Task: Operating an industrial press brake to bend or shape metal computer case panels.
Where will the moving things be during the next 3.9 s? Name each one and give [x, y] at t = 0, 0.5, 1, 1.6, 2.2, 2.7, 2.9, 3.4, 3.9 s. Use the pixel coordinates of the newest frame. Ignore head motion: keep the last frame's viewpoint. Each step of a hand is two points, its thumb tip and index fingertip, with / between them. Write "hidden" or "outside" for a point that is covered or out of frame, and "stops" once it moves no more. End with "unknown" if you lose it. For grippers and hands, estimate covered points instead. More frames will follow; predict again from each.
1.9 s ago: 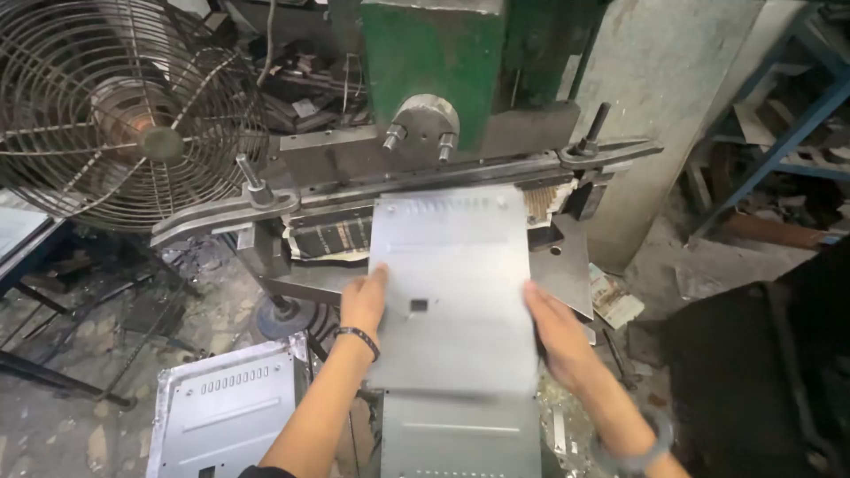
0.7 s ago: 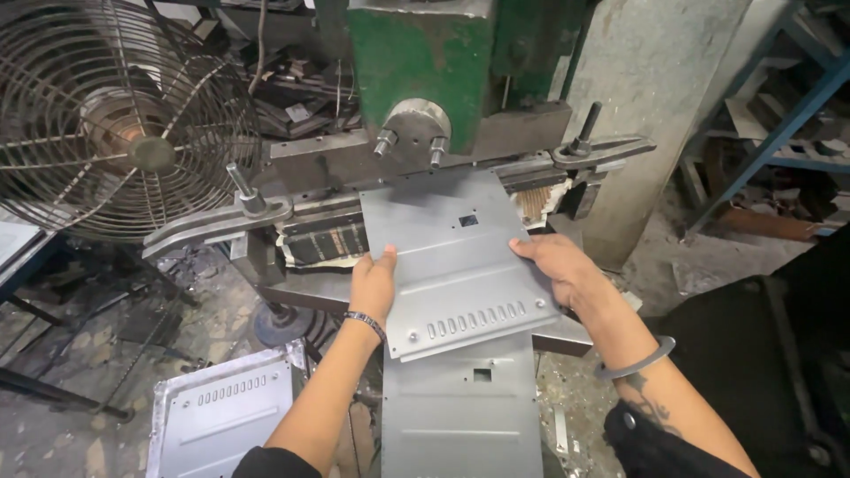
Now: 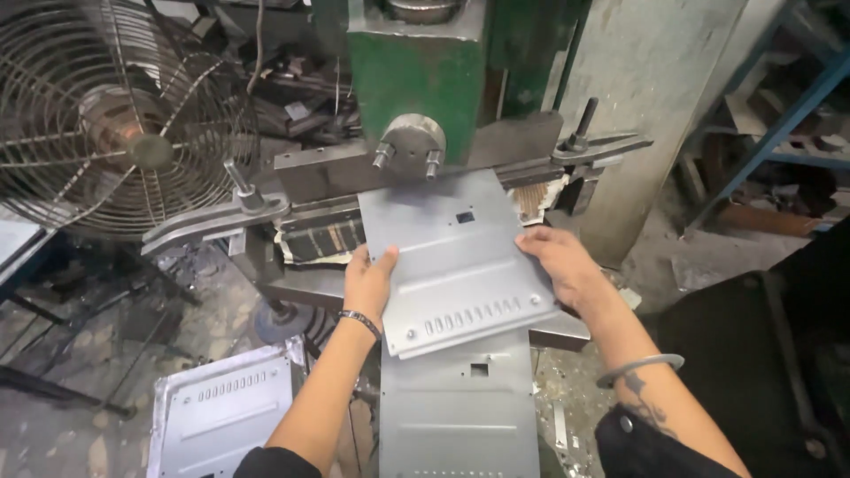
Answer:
grey vented metal panel: [456, 262] [460, 348] [461, 400] [463, 400] stops
left hand: [392, 256]/[393, 252] [393, 343]/[351, 311] [408, 350]/[391, 344] [409, 340]/[399, 357] [410, 335]/[399, 353] [411, 341]/[401, 359] [413, 341]/[403, 357] [408, 339]/[405, 354] [414, 313]/[396, 314]
right hand: [519, 242]/[515, 245] [525, 359]/[558, 326] [523, 390]/[539, 378] [523, 385]/[531, 385] [523, 383]/[533, 395] [521, 392]/[523, 396] [525, 386]/[529, 395] [520, 372]/[526, 377] [507, 319]/[536, 303]

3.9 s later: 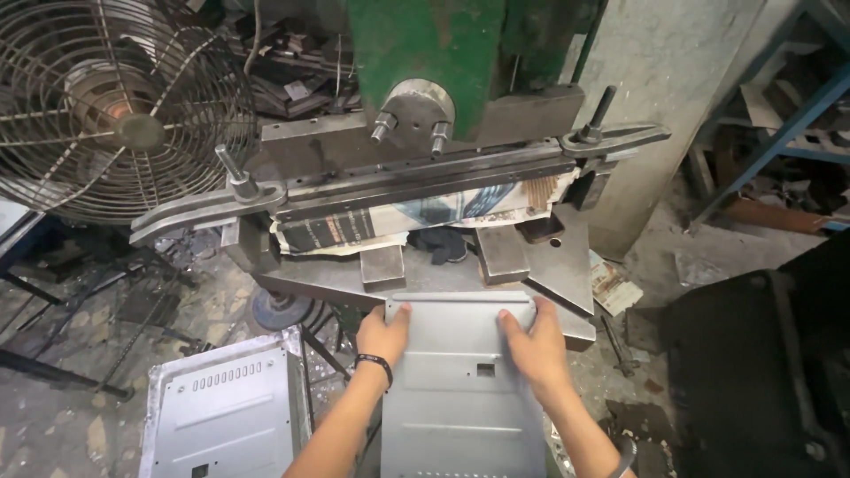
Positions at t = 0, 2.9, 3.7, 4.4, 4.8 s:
grey vented metal panel: [462, 390] hidden outside outside outside
left hand: [408, 303]/[390, 302] outside outside outside outside

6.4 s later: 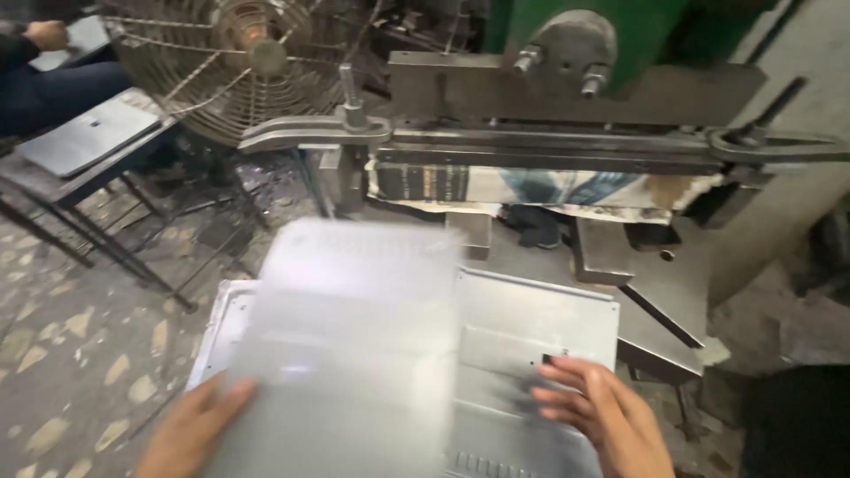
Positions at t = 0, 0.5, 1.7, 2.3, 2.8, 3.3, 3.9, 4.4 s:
grey vented metal panel: [345, 365] [588, 227] [584, 224] [582, 235] [502, 311] [508, 307] [582, 225] [584, 226]
left hand: [238, 394]/[241, 384] [511, 229]/[518, 229] [496, 191]/[511, 204] [498, 201]/[507, 216] [487, 190]/[454, 232] [582, 271]/[565, 238] [500, 182]/[510, 195] [499, 183]/[509, 195]
right hand: [603, 371]/[568, 366] [654, 216]/[656, 226] [644, 210]/[657, 221] [643, 223]/[646, 229] [744, 250]/[660, 261] [559, 302]/[548, 297] [643, 214]/[623, 232] [642, 215]/[624, 233]

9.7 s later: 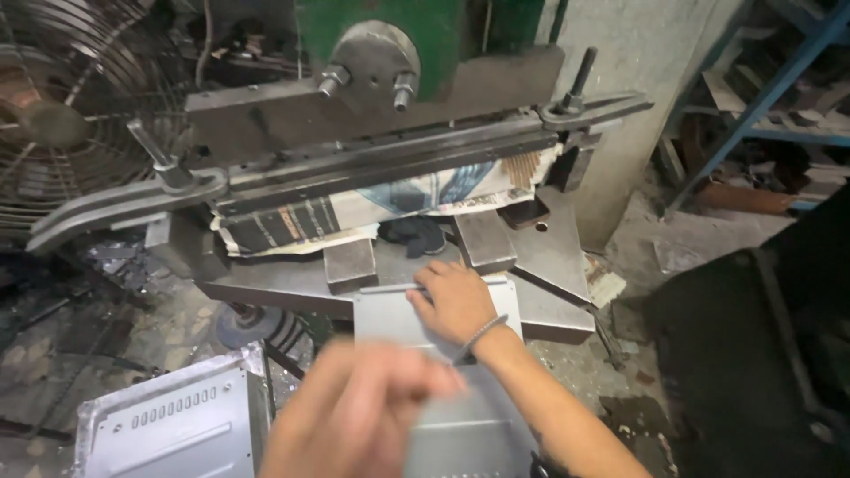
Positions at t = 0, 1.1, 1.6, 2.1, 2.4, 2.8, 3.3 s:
grey vented metal panel: [445, 385] [434, 376] [443, 369] [444, 361] stops
left hand: [360, 329]/[397, 339] [342, 148]/[334, 144] [340, 152]/[333, 144] [353, 165]/[340, 159] [350, 170]/[346, 170] [358, 175]/[354, 176] [360, 175]/[356, 175]
right hand: [411, 296]/[420, 285] [412, 295]/[417, 283] [411, 296]/[418, 282] [472, 133]/[478, 128] [459, 130]/[466, 127] [460, 123]/[466, 123] [459, 122]/[460, 121]

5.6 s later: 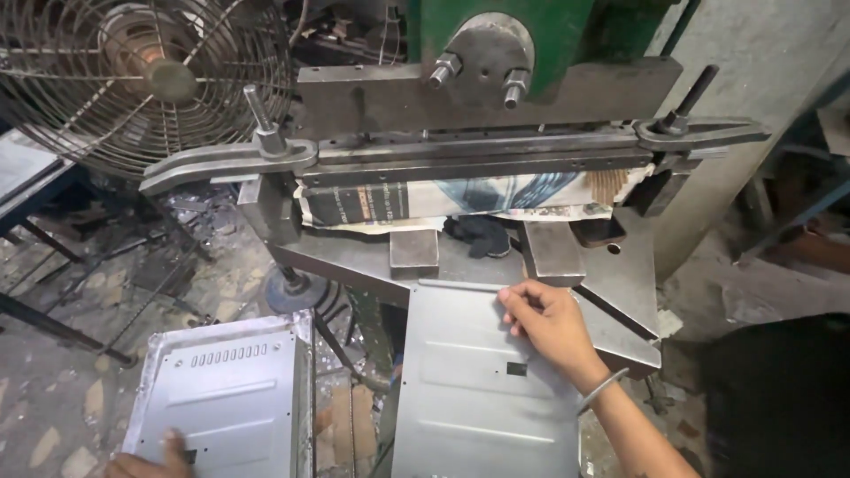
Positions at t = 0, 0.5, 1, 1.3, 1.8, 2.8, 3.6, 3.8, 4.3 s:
grey vented metal panel: [489, 388] [490, 389] [486, 400] [492, 408] [493, 407] [494, 416] stops
grey vented metal panel: hidden hidden [227, 450] [236, 451] outside [507, 253] stops
right hand: [503, 297]/[499, 305] [506, 304]/[499, 306] [504, 306]/[498, 309] [509, 310]/[504, 314] [508, 309]/[504, 312] [571, 215]/[563, 230] [567, 212]/[561, 225] [564, 212]/[561, 224] [566, 219]/[558, 227]

